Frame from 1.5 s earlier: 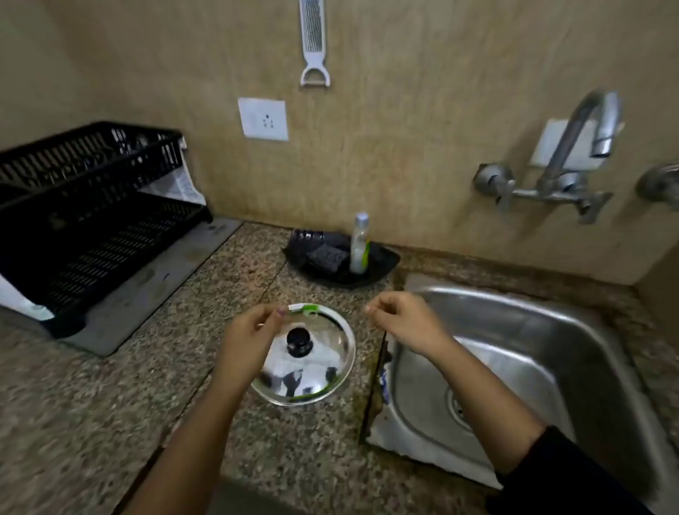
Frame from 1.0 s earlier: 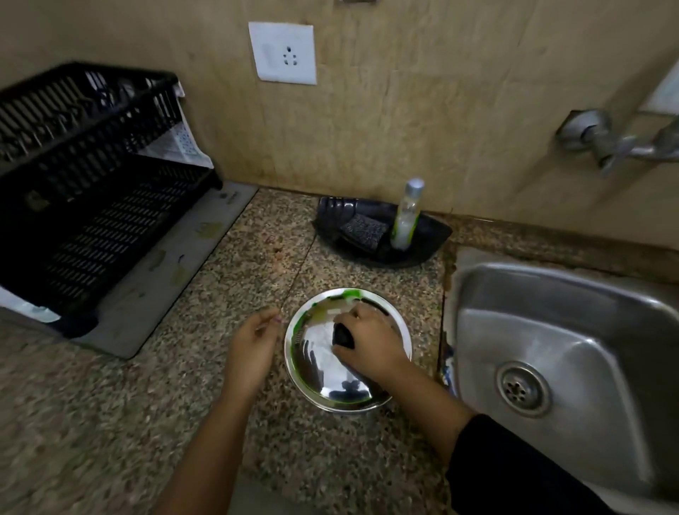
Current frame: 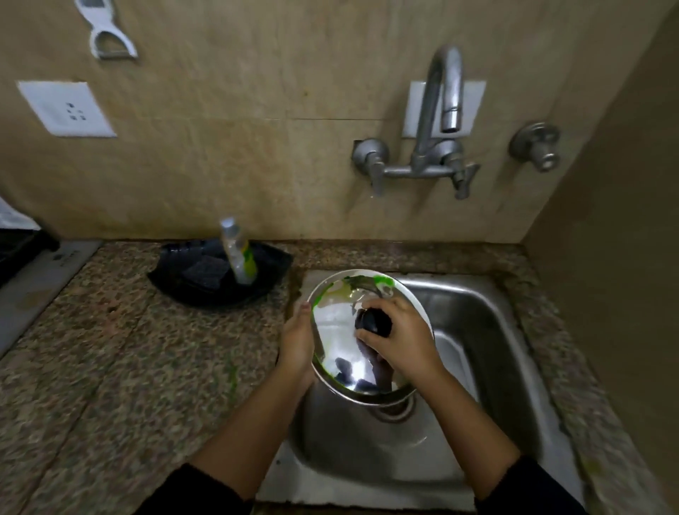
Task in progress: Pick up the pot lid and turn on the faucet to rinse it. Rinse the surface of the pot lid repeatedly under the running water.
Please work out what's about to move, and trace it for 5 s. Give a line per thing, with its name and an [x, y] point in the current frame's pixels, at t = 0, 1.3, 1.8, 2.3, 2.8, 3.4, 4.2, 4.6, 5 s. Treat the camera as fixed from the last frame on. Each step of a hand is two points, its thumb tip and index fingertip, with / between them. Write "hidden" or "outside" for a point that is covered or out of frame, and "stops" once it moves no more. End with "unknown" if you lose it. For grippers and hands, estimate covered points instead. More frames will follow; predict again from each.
steel pot lid with black knob: [369, 336] [426, 305] [423, 304] [436, 305] [441, 302] [425, 290] [431, 299] [435, 281] [427, 289]
left hand: [309, 303]/[326, 308] [360, 270]/[379, 278] [356, 267]/[373, 275] [372, 255]/[390, 267] [378, 254]/[395, 259] [358, 254]/[376, 265] [375, 243]/[386, 265] [373, 239]/[384, 256] [366, 239]/[380, 257]
right hand: [357, 332]/[361, 306] [475, 166]/[462, 189] [419, 261]/[424, 251] [395, 267]/[401, 239] [393, 263]/[391, 238] [448, 239]/[446, 231] [412, 237]/[405, 225] [449, 219]/[438, 213] [429, 236]/[418, 214]

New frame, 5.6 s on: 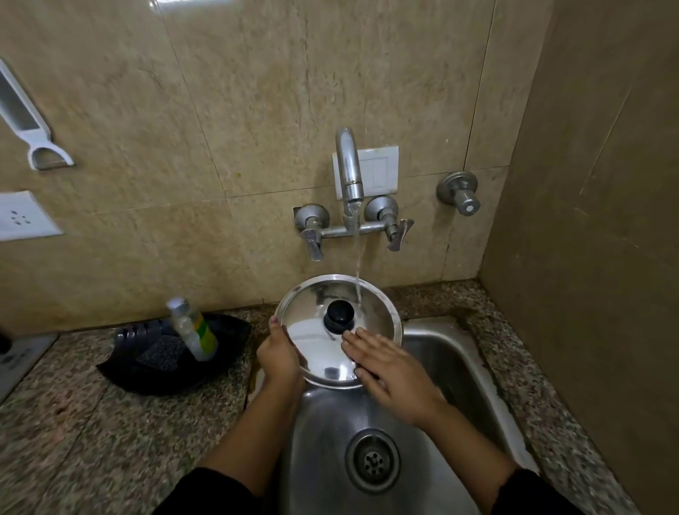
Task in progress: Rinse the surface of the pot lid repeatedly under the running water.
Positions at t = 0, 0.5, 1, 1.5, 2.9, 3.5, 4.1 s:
steel pot lid with black knob: [338, 330] [355, 319] [352, 340] [349, 359] [360, 345] [369, 353] [377, 368]
left hand: [273, 316]/[294, 331] [294, 305]/[314, 319] [291, 319]/[306, 333] [278, 333]/[312, 342] [301, 324]/[322, 331] [337, 346]/[336, 345] [339, 350]/[340, 340]
right hand: [356, 370]/[341, 339] [392, 316]/[399, 294] [380, 377]/[352, 348] [382, 328]/[380, 319] [377, 330]/[385, 293] [357, 319]/[360, 289] [334, 326]/[325, 306]

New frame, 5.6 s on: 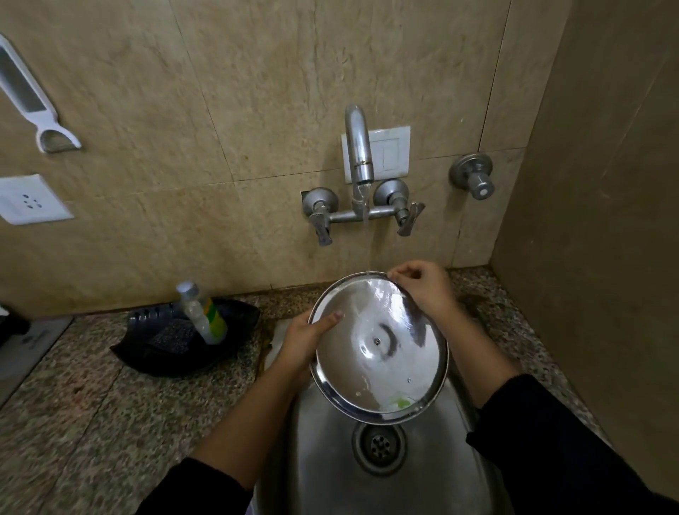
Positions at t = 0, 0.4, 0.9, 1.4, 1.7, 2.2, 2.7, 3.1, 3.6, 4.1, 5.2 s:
steel pot lid with black knob: [378, 347] [378, 350] [374, 357] [382, 354] [369, 344] [372, 351] [333, 322] [373, 335] [381, 342] [364, 330] [365, 331]
left hand: [342, 314]/[343, 308] [344, 314]/[345, 309] [345, 316]/[350, 309] [352, 314]/[354, 306] [333, 314]/[336, 309] [326, 291]/[342, 303] [272, 308]/[294, 313] [307, 308]/[331, 315] [316, 317]/[338, 327] [301, 307]/[323, 315] [300, 308]/[327, 317]
right hand: [388, 273]/[388, 274] [356, 273]/[353, 272] [349, 282]/[346, 286] [343, 287]/[342, 284] [387, 276]/[384, 277] [350, 276]/[351, 279] [393, 343]/[403, 316] [338, 322]/[342, 284] [372, 312]/[388, 275] [385, 319]/[400, 281] [360, 372]/[347, 331]

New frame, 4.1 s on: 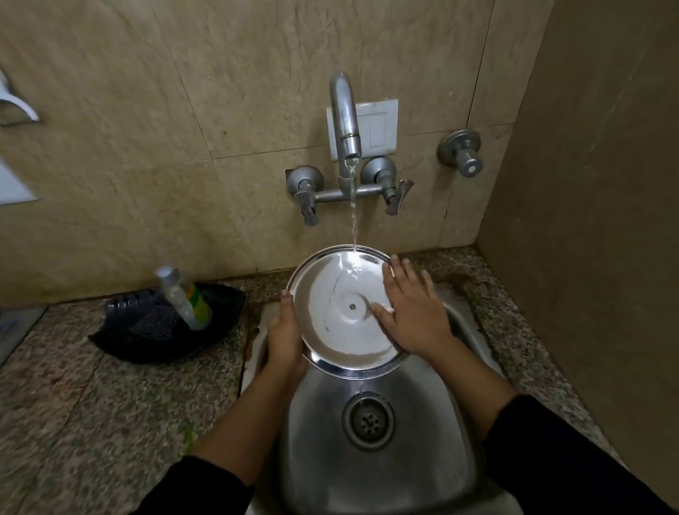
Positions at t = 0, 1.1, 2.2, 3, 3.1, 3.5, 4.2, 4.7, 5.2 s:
steel pot lid with black knob: [352, 311] [354, 312] [366, 327] [357, 322] [358, 332] [330, 301] [353, 324] [367, 330] [365, 317]
left hand: [287, 289]/[310, 298] [287, 290]/[315, 299] [334, 297]/[333, 289] [320, 280]/[327, 285] [326, 271]/[335, 283] [266, 280]/[287, 292] [290, 305]/[321, 335] [313, 284]/[330, 296] [317, 277]/[329, 285]
right hand: [374, 300]/[388, 261] [349, 352]/[335, 313] [339, 261]/[332, 261] [341, 242]/[350, 253] [324, 257]/[337, 266] [392, 274]/[393, 268] [365, 292]/[368, 298] [363, 260]/[366, 264] [376, 243]/[388, 269]

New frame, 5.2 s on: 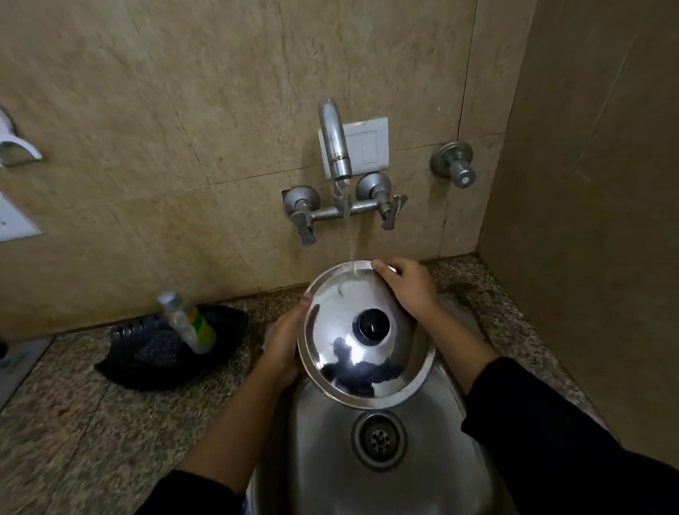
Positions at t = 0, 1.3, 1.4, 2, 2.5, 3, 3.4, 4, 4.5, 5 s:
steel pot lid with black knob: [367, 333] [355, 319] [353, 316] [358, 315] [366, 315] [367, 326] [363, 324] [340, 313] [349, 301] [370, 325]
left hand: [317, 296]/[330, 303] [293, 286]/[311, 301] [293, 287]/[312, 305] [324, 282]/[337, 305] [323, 279]/[326, 310] [312, 283]/[327, 298] [316, 286]/[329, 297] [283, 297]/[297, 305] [297, 302]/[312, 311] [330, 307]/[345, 326]
right hand: [375, 259]/[389, 284] [369, 283]/[366, 260] [371, 292]/[364, 266] [385, 329]/[378, 324] [384, 286]/[382, 283] [369, 255]/[370, 255] [358, 253]/[364, 260] [390, 282]/[385, 279] [413, 290]/[401, 275] [394, 312]/[402, 313]

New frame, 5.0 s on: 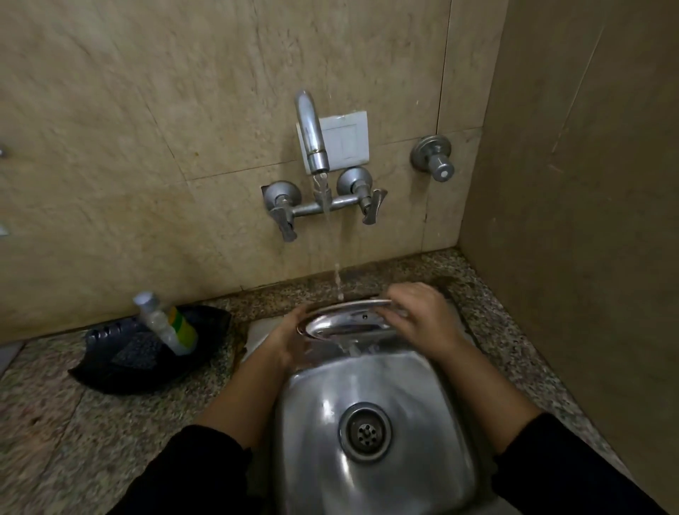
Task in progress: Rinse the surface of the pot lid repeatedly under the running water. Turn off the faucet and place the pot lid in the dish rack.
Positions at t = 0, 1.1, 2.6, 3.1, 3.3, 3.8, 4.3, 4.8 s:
steel pot lid with black knob: [352, 320] [322, 306] [365, 309] [324, 319] [319, 323] [316, 310] [320, 316] [138, 288]
left hand: [312, 303]/[328, 322] [287, 305]/[288, 297] [318, 279]/[326, 286] [274, 286]/[283, 303] [266, 290]/[275, 308] [249, 309]/[265, 304] [282, 347]/[291, 344] [65, 344]/[84, 328]
right hand: [376, 306]/[384, 306] [374, 268]/[366, 288] [393, 249]/[394, 238] [360, 204]/[370, 194] [361, 209]/[370, 200] [374, 316]/[371, 309] [365, 304]/[352, 301] [210, 293]/[199, 287]

